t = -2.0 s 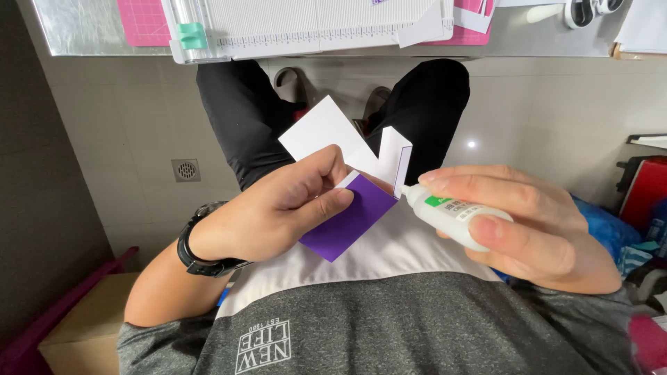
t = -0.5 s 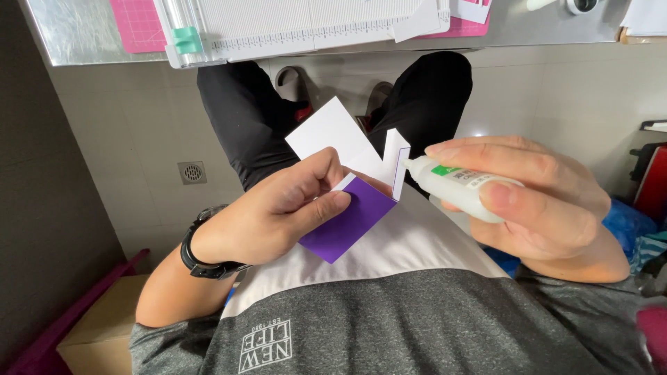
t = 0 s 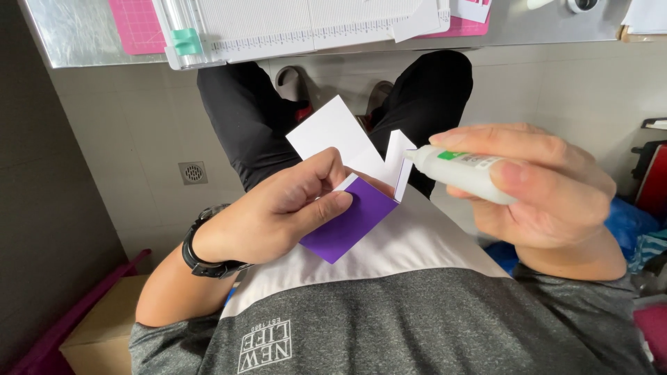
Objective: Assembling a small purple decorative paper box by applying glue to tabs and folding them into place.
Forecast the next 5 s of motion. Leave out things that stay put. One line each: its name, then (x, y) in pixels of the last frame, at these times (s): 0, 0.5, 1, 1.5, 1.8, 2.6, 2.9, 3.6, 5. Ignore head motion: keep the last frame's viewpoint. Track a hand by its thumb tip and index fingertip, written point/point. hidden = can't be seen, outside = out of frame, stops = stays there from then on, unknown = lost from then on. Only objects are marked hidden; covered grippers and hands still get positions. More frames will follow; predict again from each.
purple and white paper box template: (355, 187) (355, 187) (357, 187) (363, 189) (380, 189) (371, 178) (364, 174) (328, 175) (331, 193)
small white glue bottle: (464, 172) (471, 177) (471, 177) (558, 75) (634, 50) (584, 8) (579, 12) stops
small white paper scrap: (418, 22) (418, 22) (418, 22) (418, 22) (418, 22) (418, 22) (418, 22) (433, 18) (432, 187)
left hand: (344, 195)/(326, 205) (346, 194)/(323, 203) (344, 195)/(326, 204) (346, 198)/(329, 202) (333, 199)/(319, 203) (328, 190)/(317, 189) (319, 182)/(302, 190) (299, 189)/(285, 202) (309, 202)/(294, 213)
right hand: (465, 172)/(505, 172) (459, 181)/(513, 176) (457, 198)/(509, 175) (593, 75)/(610, 19) (637, 59)/(653, 53) (567, 14)/(605, 1) (562, 59)/(583, 49) (421, 25)/(416, 29) (418, 189)/(432, 177)

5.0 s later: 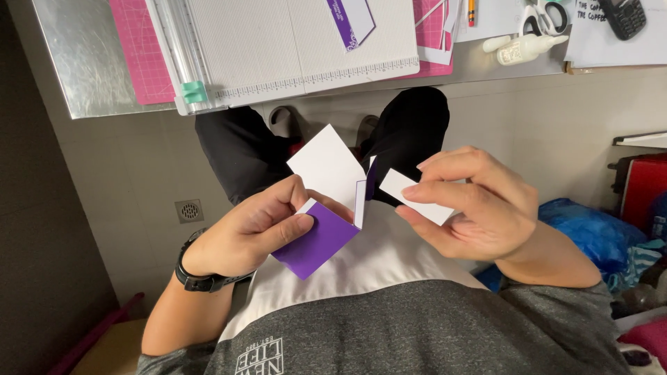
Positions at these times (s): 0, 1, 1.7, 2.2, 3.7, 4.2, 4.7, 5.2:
purple and white paper box template: (327, 207) (333, 212) (334, 212) (335, 212) (338, 211) (341, 210) (347, 209) (349, 209)
small white paper scrap: (415, 196) (378, 197) (382, 193) (378, 195) (385, 175) (384, 171) (394, 149) (401, 142)
left hand: (308, 216)/(295, 227) (321, 218)/(307, 225) stops
right hand: (403, 198)/(413, 187) (378, 207)/(371, 184) (379, 200)/(374, 182) (376, 204)/(371, 179) (380, 190)/(378, 154) (380, 185)/(376, 154) (384, 165)/(387, 133) (390, 158)/(389, 125)

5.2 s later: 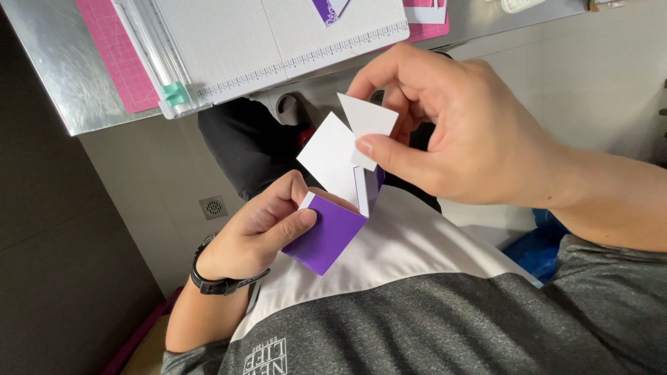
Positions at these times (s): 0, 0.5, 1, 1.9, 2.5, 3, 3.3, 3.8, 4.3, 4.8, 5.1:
purple and white paper box template: (336, 198) (335, 199) (329, 199) (326, 200) (319, 194) (327, 189) (326, 186) (327, 170) (330, 177) (331, 187) (331, 193)
small white paper scrap: (368, 123) (367, 120) (355, 155) (374, 67) (383, 23) (375, 37) (372, 31) (365, 30) stops
left hand: (307, 213)/(294, 220) (309, 214)/(293, 220) (308, 214)/(294, 220) (289, 211)/(273, 216) (284, 204)/(275, 211) (292, 198)/(281, 203) (293, 194)/(279, 198) (288, 197)/(291, 201) (314, 193)/(299, 169) (322, 208)/(307, 190) (322, 216)/(308, 196)
right hand: (363, 142)/(356, 106) (363, 137)/(358, 104) (356, 174)/(346, 138) unknown

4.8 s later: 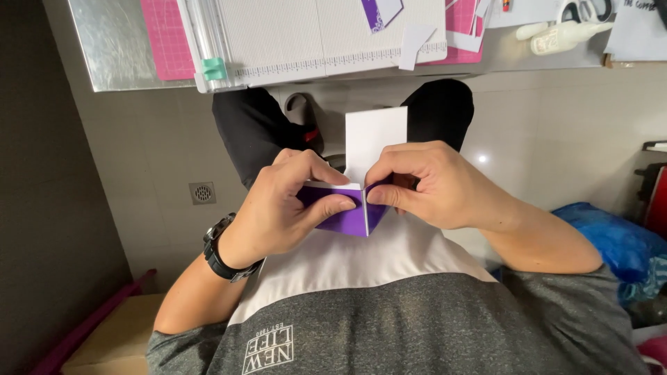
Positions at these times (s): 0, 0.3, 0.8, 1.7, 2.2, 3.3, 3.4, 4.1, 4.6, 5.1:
left hand: (350, 205)/(336, 186) (350, 212)/(338, 191) (348, 203)/(342, 185) (350, 216)/(347, 188) (349, 211)/(347, 194) (347, 213)/(347, 196) (344, 208)/(348, 196) (348, 210)/(349, 198) (351, 207)/(355, 206) (354, 208)/(356, 203)
right hand: (368, 195)/(368, 195) (365, 205)/(364, 201) (366, 201)/(366, 197) (363, 196)/(363, 195) (360, 221)/(363, 198) (361, 217)/(365, 199) (359, 212)/(363, 199) (362, 199)/(361, 200) stops

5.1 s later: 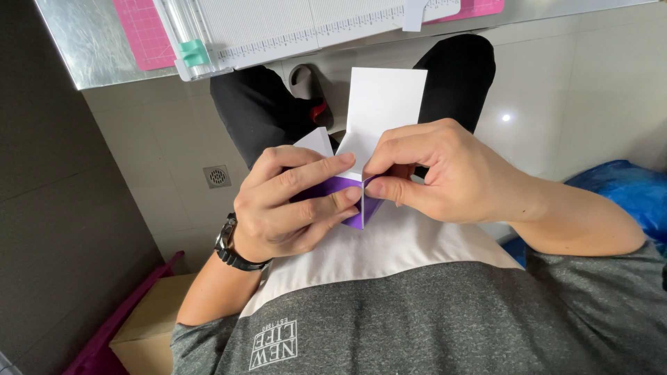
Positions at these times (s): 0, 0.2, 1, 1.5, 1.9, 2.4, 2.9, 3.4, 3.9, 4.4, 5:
purple and white paper box template: (357, 175) (357, 174) (355, 177) (354, 187) (360, 187) (360, 189) (360, 184) (356, 185) (363, 193) (361, 186) (362, 179)
left hand: (353, 204)/(355, 198) (357, 211)/(355, 196) (358, 217)/(353, 199) (360, 226)/(341, 181) (352, 203)/(347, 184) (353, 205)/(349, 187) (352, 204)/(355, 195) (350, 207)/(354, 199) (353, 212)/(355, 185) (358, 202)/(360, 177) (359, 209)/(362, 171)
right hand: (366, 189)/(364, 189) (364, 189)/(366, 190) (363, 191)/(360, 190) (363, 201)/(362, 200) (365, 201)/(365, 203) (365, 201)/(370, 207) (364, 203)/(369, 208) (362, 202)/(363, 212) (361, 200)/(358, 204) (371, 204)/(361, 192) (370, 195)/(364, 182)

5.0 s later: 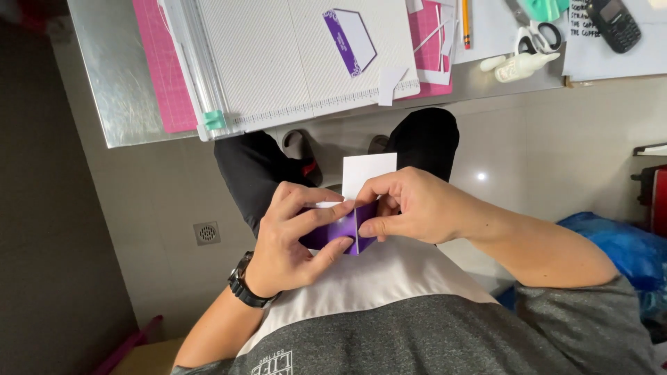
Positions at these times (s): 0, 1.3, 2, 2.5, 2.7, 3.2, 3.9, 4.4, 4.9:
purple and white paper box template: (352, 217) (354, 232) (361, 265) (318, 178) (340, 192) (325, 203) (331, 167) (335, 171) (337, 174)
left hand: (351, 239)/(352, 208) (349, 234)/(339, 191) (356, 273)/(351, 263) (311, 239)/(301, 241) (343, 258)/(324, 256) (358, 272)/(325, 277) (341, 218)/(309, 232) (325, 162)/(303, 180) (335, 174)/(307, 189)
right hand: (360, 232)/(354, 222) (363, 231)/(355, 229) (363, 267)/(358, 237) (392, 296)/(417, 259) (366, 262)/(371, 247) (372, 268)/(381, 258) (360, 210)/(367, 184) (348, 167)/(352, 138) (354, 179)/(359, 171)

